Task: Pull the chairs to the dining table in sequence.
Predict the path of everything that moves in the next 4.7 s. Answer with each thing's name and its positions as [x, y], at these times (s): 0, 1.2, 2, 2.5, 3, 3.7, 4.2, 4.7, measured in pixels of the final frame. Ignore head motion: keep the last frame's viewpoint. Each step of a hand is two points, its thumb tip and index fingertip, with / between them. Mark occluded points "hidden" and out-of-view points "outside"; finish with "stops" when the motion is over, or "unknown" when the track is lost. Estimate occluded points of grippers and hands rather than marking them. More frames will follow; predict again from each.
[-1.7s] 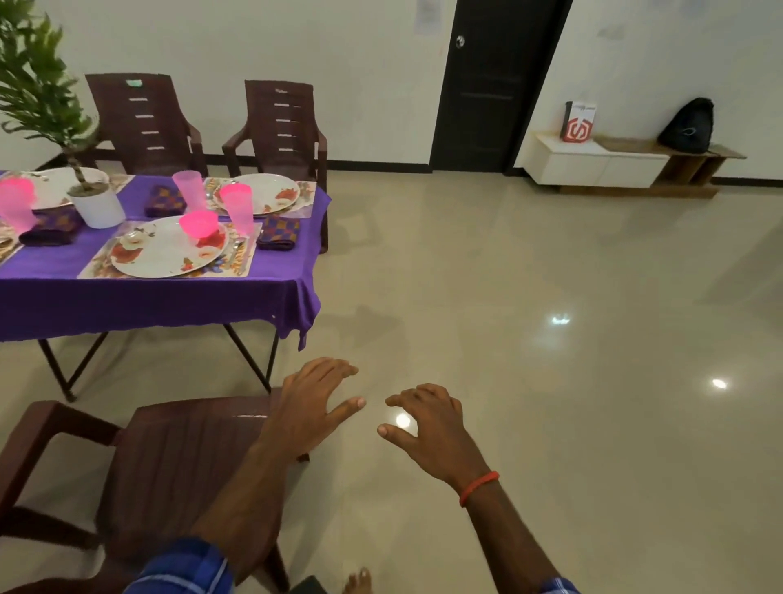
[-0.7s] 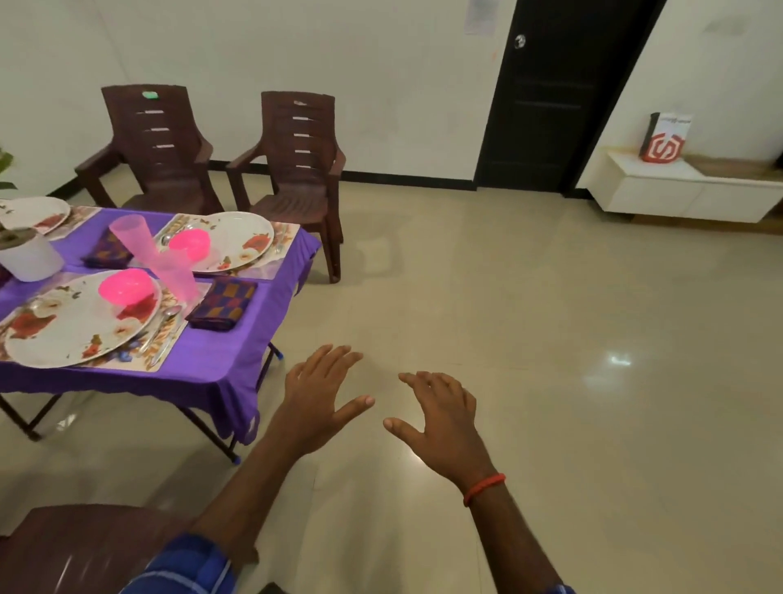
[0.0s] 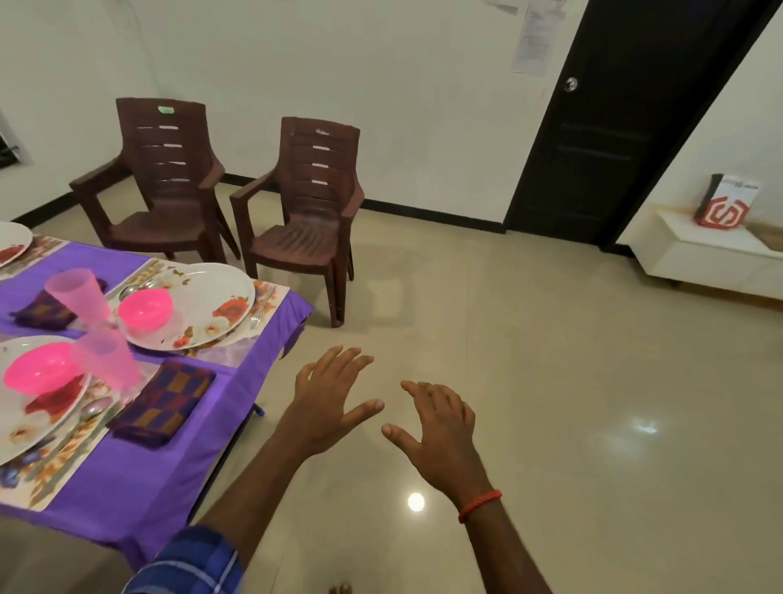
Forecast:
left hand: [381, 398]/[370, 356] [391, 238]/[373, 227] [328, 183]/[304, 182] [287, 163]/[259, 165] [239, 182]/[204, 189] [209, 247]/[201, 267] [241, 294]/[258, 296] [248, 300]/[260, 292]
right hand: [385, 422]/[403, 382] [406, 233]/[405, 228] [340, 177]/[336, 175] [294, 156]/[283, 155] [241, 183]/[220, 179] [193, 239]/[176, 245] [161, 272]/[124, 280] [164, 278]/[135, 289]

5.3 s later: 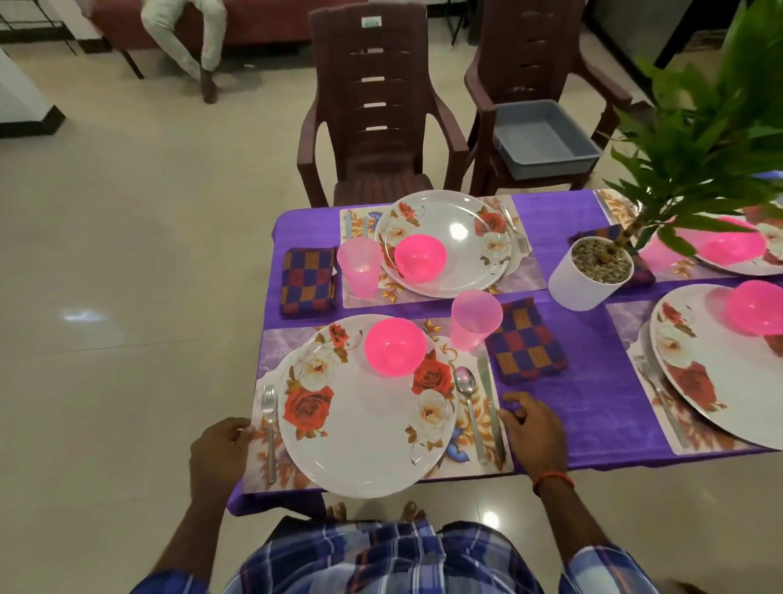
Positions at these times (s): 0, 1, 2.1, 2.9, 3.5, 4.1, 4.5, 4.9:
steel fork: [270, 431] [270, 431] [269, 427] [266, 429] [266, 428] [266, 425] [263, 426] [252, 432]
steel spoon: [471, 407] [471, 407] [471, 407] [459, 392] [463, 387] [463, 398] stops
steel table knife: [492, 407] [492, 407] [486, 386] [482, 382] [482, 382] [483, 379] [487, 388] [486, 385]
left hand: [250, 429]/[253, 432] [252, 432]/[248, 431] [267, 436]/[266, 439] [270, 430]/[263, 460] [265, 431]/[262, 448] [267, 430]/[264, 448] [265, 431]/[260, 452] [268, 411]/[254, 399]
right hand: [502, 411]/[505, 400] [501, 405]/[501, 404] [488, 412]/[487, 396] [438, 416]/[445, 407] [466, 396]/[467, 393] [481, 390]/[483, 387] [492, 403]/[492, 400] [490, 403]/[491, 403]

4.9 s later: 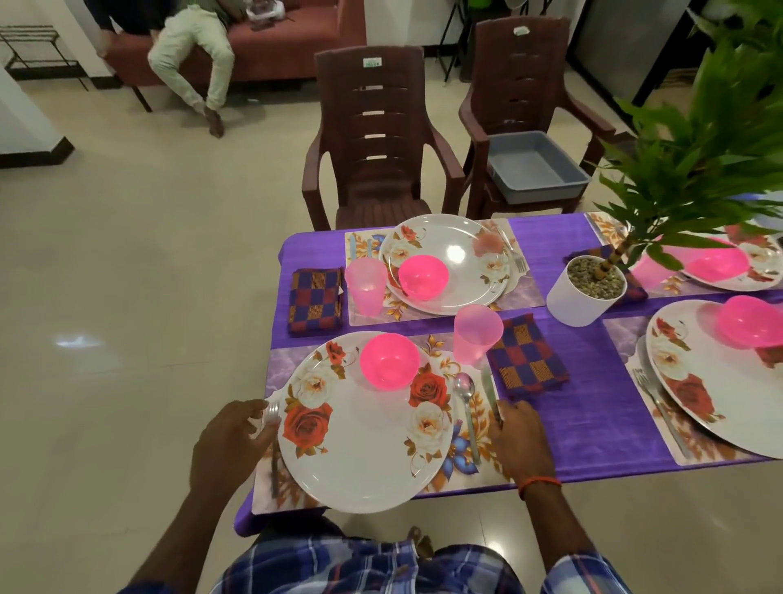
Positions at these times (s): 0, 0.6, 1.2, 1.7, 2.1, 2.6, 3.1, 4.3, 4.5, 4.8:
left hand: [278, 424]/[265, 412] [316, 408]/[318, 361] [317, 462]/[342, 410] outside/[257, 576] outside outside unknown
right hand: [497, 413]/[497, 414] [450, 438]/[468, 425] [394, 563]/[436, 549] outside outside outside unknown

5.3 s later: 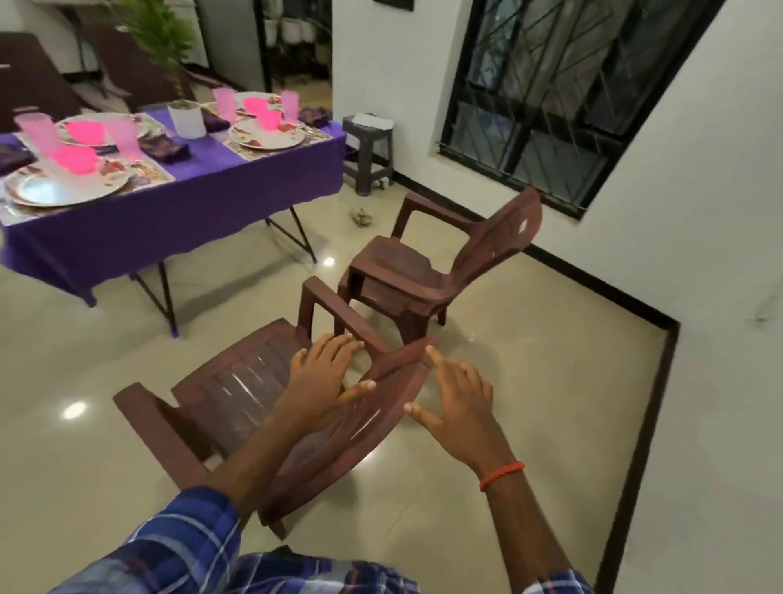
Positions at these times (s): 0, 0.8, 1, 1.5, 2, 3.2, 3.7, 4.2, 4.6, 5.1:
brown plastic armchair: [294, 423] [294, 423] [298, 409] [272, 382] [252, 359] [320, 307] stops
left hand: [372, 378]/[360, 342] [376, 425]/[324, 403] [385, 437]/[322, 414] [320, 385]/[264, 376] [280, 350]/[238, 358] [260, 309]/[235, 313] [339, 268]/[319, 245] [454, 255]/[436, 230] [539, 259]/[519, 237] [589, 222]/[564, 211]
right hand: [406, 399]/[433, 343] [416, 417]/[386, 360] [410, 403]/[386, 378] [357, 346]/[360, 344] [324, 325]/[321, 323] [319, 301]/[311, 266] [382, 257]/[383, 231] [486, 255]/[487, 233] [563, 263]/[564, 244] [602, 245]/[605, 228]

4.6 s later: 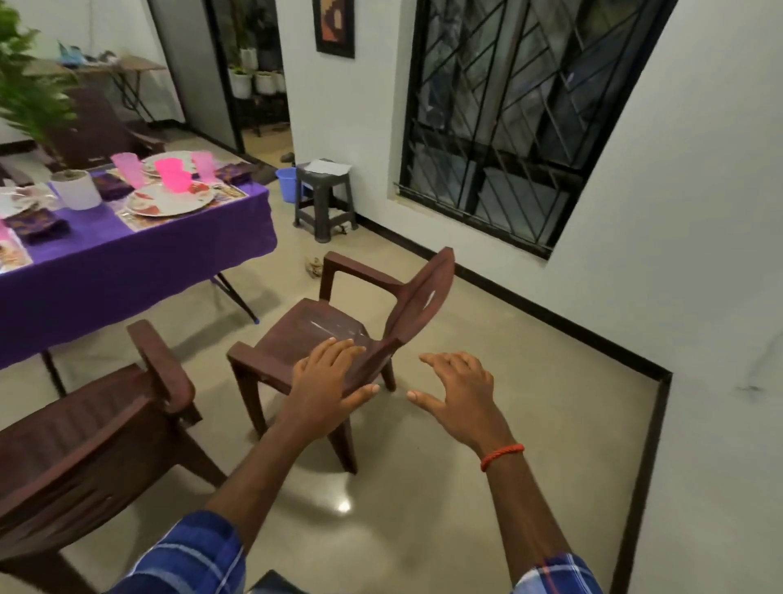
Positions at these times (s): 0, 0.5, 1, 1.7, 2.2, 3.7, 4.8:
left hand: [378, 382]/[363, 344] [463, 315]/[445, 293] [485, 275]/[471, 260] [512, 228]/[492, 218] [477, 198]/[458, 191] [389, 157]/[370, 155] [307, 144]/[286, 151]
right hand: [409, 388]/[422, 353] [484, 344]/[493, 317] [503, 292]/[511, 273] [522, 231]/[520, 215] [490, 199]/[484, 187] [399, 152]/[387, 143] [310, 140]/[292, 137]

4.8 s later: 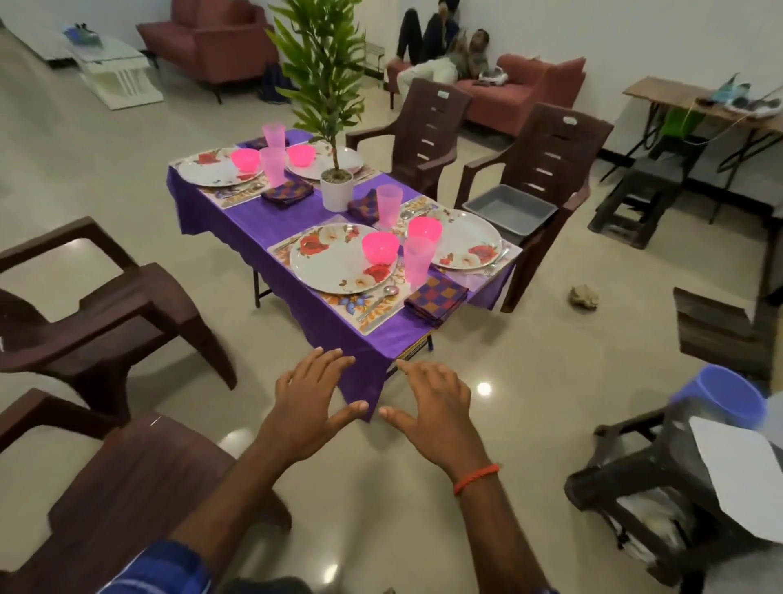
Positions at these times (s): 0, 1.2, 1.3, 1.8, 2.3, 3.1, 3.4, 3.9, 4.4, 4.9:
steel spoon: hidden hidden hidden [362, 296] [391, 278] [383, 293] [383, 295] [375, 296] stops
steel table knife: hidden hidden hidden [368, 263] [368, 263] [368, 263] [368, 263] [375, 263] [379, 282] [381, 289]
left hand: [363, 401]/[350, 358] [338, 251]/[326, 242] [337, 239]/[325, 234] [319, 240]/[310, 241] [298, 243]/[294, 239] [292, 241]/[283, 238] [289, 242]/[282, 243] [293, 241]/[288, 243] [292, 246]/[284, 245] [305, 232]/[305, 223]
right hand: [379, 404]/[397, 359] [346, 261]/[355, 247] [346, 254]/[354, 242] [343, 271]/[355, 268] [360, 289]/[370, 286] [375, 300]/[374, 301] [376, 304]/[369, 304] [383, 301]/[379, 305] [382, 309]/[390, 314] [380, 308]/[387, 312]

